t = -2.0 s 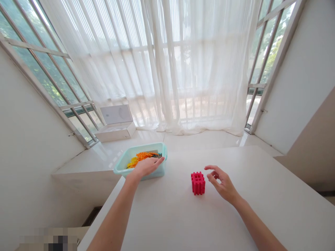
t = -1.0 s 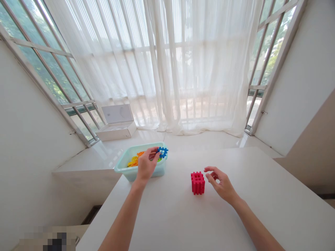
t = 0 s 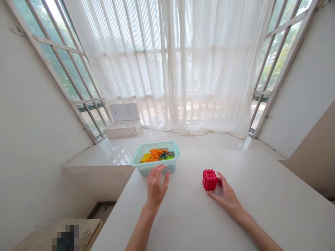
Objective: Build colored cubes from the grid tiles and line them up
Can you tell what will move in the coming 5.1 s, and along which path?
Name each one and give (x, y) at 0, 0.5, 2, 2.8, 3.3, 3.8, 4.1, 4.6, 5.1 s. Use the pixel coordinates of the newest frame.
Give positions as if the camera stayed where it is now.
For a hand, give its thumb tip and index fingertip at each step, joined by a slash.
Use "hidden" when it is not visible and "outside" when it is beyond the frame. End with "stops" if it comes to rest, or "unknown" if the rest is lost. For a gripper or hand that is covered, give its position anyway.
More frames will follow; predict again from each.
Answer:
stack of red grid tiles: (210, 180) (211, 180) hidden (258, 154) stops
solid orange grid tile: hidden hidden hidden hidden hidden (202, 171) (209, 182) stops
left hand: (170, 173)/(170, 167) (200, 194)/(191, 175) (196, 198)/(192, 178) (164, 153)/(164, 157) (166, 152)/(167, 154) (195, 170)/(196, 170) (205, 186)/(205, 186) (208, 192)/(207, 184) (208, 192)/(207, 178)
right hand: (209, 191)/(216, 172) (205, 184)/(221, 169) unknown

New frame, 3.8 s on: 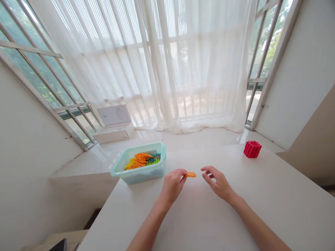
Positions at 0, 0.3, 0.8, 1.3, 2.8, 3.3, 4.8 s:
solid orange grid tile: (191, 174) (199, 186) (199, 188) (199, 188) (199, 189) (199, 189) hidden
orange tile with white window: hidden hidden hidden hidden hidden (152, 153) (199, 187)
left hand: (183, 175)/(185, 174) (195, 192)/(195, 191) (198, 198)/(197, 189) (198, 198)/(197, 182) (149, 157)/(150, 158) (151, 151)/(149, 154) (198, 199)/(199, 191)
right hand: (204, 175)/(201, 173) (200, 192)/(196, 182) (203, 194)/(197, 181) (203, 194)/(197, 182) (202, 184)/(200, 172) (202, 185)/(200, 173) (204, 194)/(199, 187)

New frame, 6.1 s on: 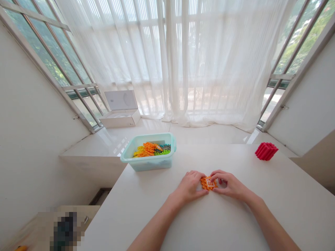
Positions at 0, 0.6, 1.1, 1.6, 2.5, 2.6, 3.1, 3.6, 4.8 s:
left hand: (207, 193)/(207, 180) (207, 194)/(207, 186) (208, 193)/(208, 182) (208, 193)/(208, 179) (208, 194)/(209, 183) (208, 193)/(208, 185) (207, 192)/(210, 186) (209, 192)/(209, 187) (165, 145)/(165, 143)
right hand: (215, 190)/(211, 186) (213, 191)/(208, 187) (216, 190)/(213, 186) (217, 190)/(214, 187) (214, 192)/(211, 187) (214, 192)/(211, 187) (217, 191)/(212, 187) (215, 191)/(211, 186) (213, 180)/(211, 175)

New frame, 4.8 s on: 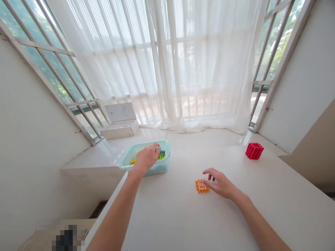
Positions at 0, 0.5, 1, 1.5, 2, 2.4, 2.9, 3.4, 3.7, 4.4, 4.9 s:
hollow orange frame tile: hidden hidden (198, 171) (201, 175) (202, 176) (202, 184) (202, 186) stops
left hand: (159, 152)/(159, 150) (156, 149)/(156, 151) (194, 170)/(193, 168) (199, 180)/(198, 173) (203, 184)/(196, 174) (202, 194)/(202, 183) (200, 194)/(201, 184) (200, 194)/(201, 186) (199, 194)/(200, 186) (199, 195)/(198, 188) (199, 196)/(198, 189)
right hand: (204, 181)/(203, 176) (205, 179)/(204, 176) (204, 181)/(202, 166) (204, 181)/(202, 167) (204, 183)/(201, 171) (208, 191)/(202, 181) (207, 192)/(201, 182) (206, 192)/(201, 183) (206, 193)/(201, 183) (206, 191)/(205, 186) (206, 195)/(202, 183)

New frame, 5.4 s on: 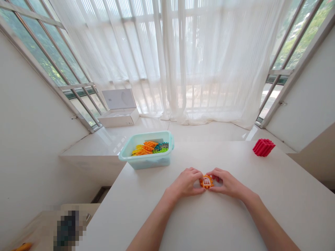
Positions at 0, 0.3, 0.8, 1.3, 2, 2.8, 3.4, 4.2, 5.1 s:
solid orange grid tile: hidden hidden hidden hidden hidden hidden (155, 139) (203, 168) (208, 172)
left hand: (204, 190)/(203, 183) (203, 190)/(203, 184) (203, 189)/(203, 183) (203, 189)/(202, 184) (202, 190)/(204, 180) (158, 142)/(156, 142) (158, 143)/(156, 138) (201, 177)/(199, 165) (204, 175)/(200, 166)
right hand: (211, 189)/(207, 180) (211, 189)/(206, 179) (211, 189)/(206, 180) (211, 188)/(208, 179) (211, 189)/(209, 181) (212, 171)/(210, 168) (212, 171)/(210, 168) (212, 173)/(209, 171) (212, 169)/(209, 168)

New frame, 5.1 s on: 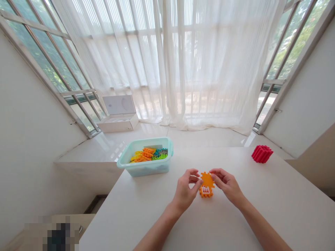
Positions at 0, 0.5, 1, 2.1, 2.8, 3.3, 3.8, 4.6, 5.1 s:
solid orange grid tile: (207, 180) (204, 176) (206, 179) (206, 190) (205, 189) (204, 187) (204, 186) (204, 183) (204, 183)
left hand: (203, 183)/(199, 173) (201, 177)/(198, 176) (206, 187)/(200, 175) (203, 199)/(204, 192) (203, 199)/(202, 192) (201, 195)/(201, 190) (201, 195)/(202, 188) (199, 190)/(198, 174) (155, 152)/(151, 153)
right hand: (212, 176)/(209, 176) (207, 185)/(208, 172) (210, 187)/(206, 175) (212, 197)/(205, 187) (211, 197)/(203, 187) (209, 194)/(203, 185) (209, 193)/(203, 184) (209, 190)/(206, 170) (211, 177)/(208, 172)

